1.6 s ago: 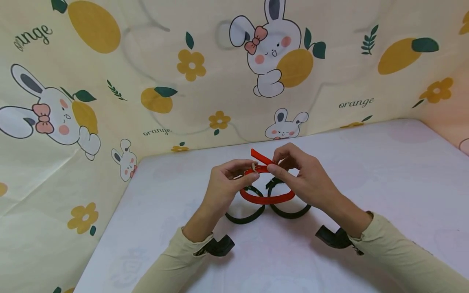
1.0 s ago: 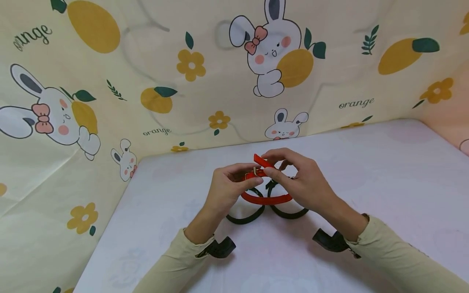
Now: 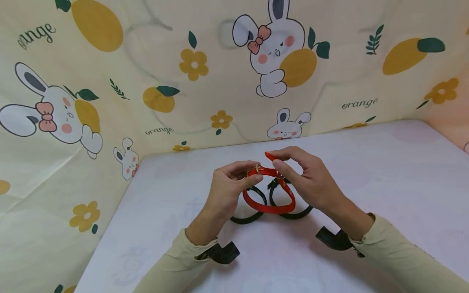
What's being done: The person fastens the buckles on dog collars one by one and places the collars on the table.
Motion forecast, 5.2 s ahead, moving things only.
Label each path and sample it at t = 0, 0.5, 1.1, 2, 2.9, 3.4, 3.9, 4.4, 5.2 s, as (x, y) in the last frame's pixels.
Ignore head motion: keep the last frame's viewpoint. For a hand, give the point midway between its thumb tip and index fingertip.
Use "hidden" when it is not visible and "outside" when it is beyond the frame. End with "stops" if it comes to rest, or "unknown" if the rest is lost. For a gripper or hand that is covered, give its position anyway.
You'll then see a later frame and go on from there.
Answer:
red dog collar: (269, 189) (268, 188) (267, 186) (269, 185) (270, 182) (269, 180) (270, 179) (270, 177) (268, 181)
left hand: (264, 168) (265, 170) (260, 165) (258, 162) (252, 159) (250, 158) (249, 157) (252, 157) (254, 159)
right hand: (275, 160) (271, 171) (273, 165) (270, 173) (271, 172) (272, 170) (273, 167) (275, 166) (271, 171)

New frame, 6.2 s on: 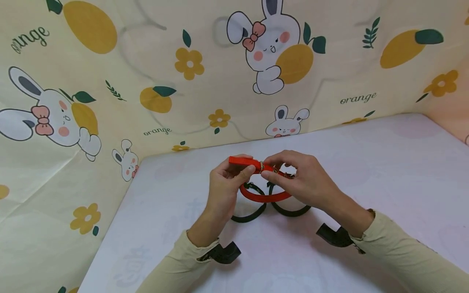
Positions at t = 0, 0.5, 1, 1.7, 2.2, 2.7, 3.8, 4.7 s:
left hand: (256, 160) (252, 159) (246, 155) (248, 154) (258, 162) (260, 161) (262, 164) (261, 165)
right hand: (268, 171) (270, 169) (270, 169) (268, 170) (274, 163) (274, 162) (273, 164) (270, 164)

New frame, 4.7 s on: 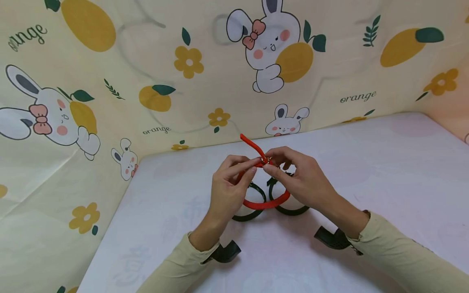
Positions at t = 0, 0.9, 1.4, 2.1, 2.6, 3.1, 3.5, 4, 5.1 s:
red dog collar: (265, 181) (265, 184) (265, 185) (263, 180) (262, 180) (261, 179) (262, 177) (260, 174) (257, 168)
left hand: (262, 164) (263, 163) (263, 164) (253, 158) (255, 160) (252, 158) (252, 159) (245, 153) (228, 146)

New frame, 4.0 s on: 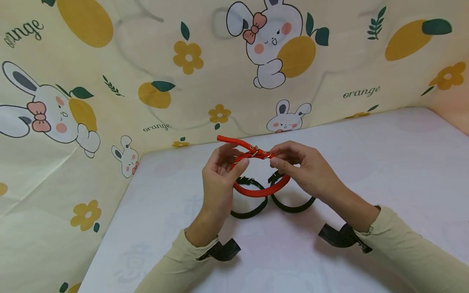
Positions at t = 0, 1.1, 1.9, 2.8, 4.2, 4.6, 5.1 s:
left hand: (246, 151) (229, 144) (251, 153) (265, 164) (262, 163) stops

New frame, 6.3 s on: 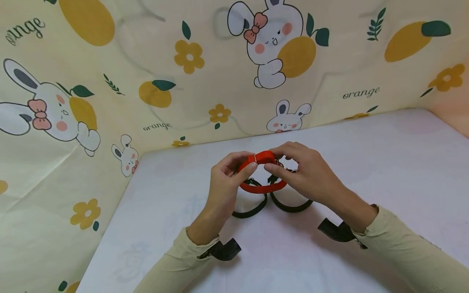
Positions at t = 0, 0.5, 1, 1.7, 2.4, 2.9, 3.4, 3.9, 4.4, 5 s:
red dog collar: (262, 172) (263, 171) (265, 169) (263, 161) (254, 156) (252, 153) (259, 143) (259, 146) (257, 148) (259, 154)
left hand: (259, 159) (255, 157) (252, 156) (242, 147) (232, 141) (229, 140) (242, 144) (245, 146) (243, 150) (247, 156)
right hand: (270, 164) (271, 162) (275, 158) (279, 153) (279, 150) (283, 152) (289, 140) (286, 142) (282, 148) (281, 153)

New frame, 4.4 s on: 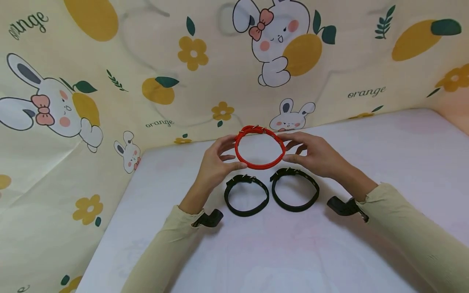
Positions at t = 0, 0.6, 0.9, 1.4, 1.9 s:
red dog collar: (260, 147) (262, 153) (262, 156) (262, 159) (262, 162)
left hand: (246, 148) (250, 155) (251, 159) (253, 162) (253, 165)
right hand: (286, 147) (284, 153) (282, 156) (283, 158) (282, 161)

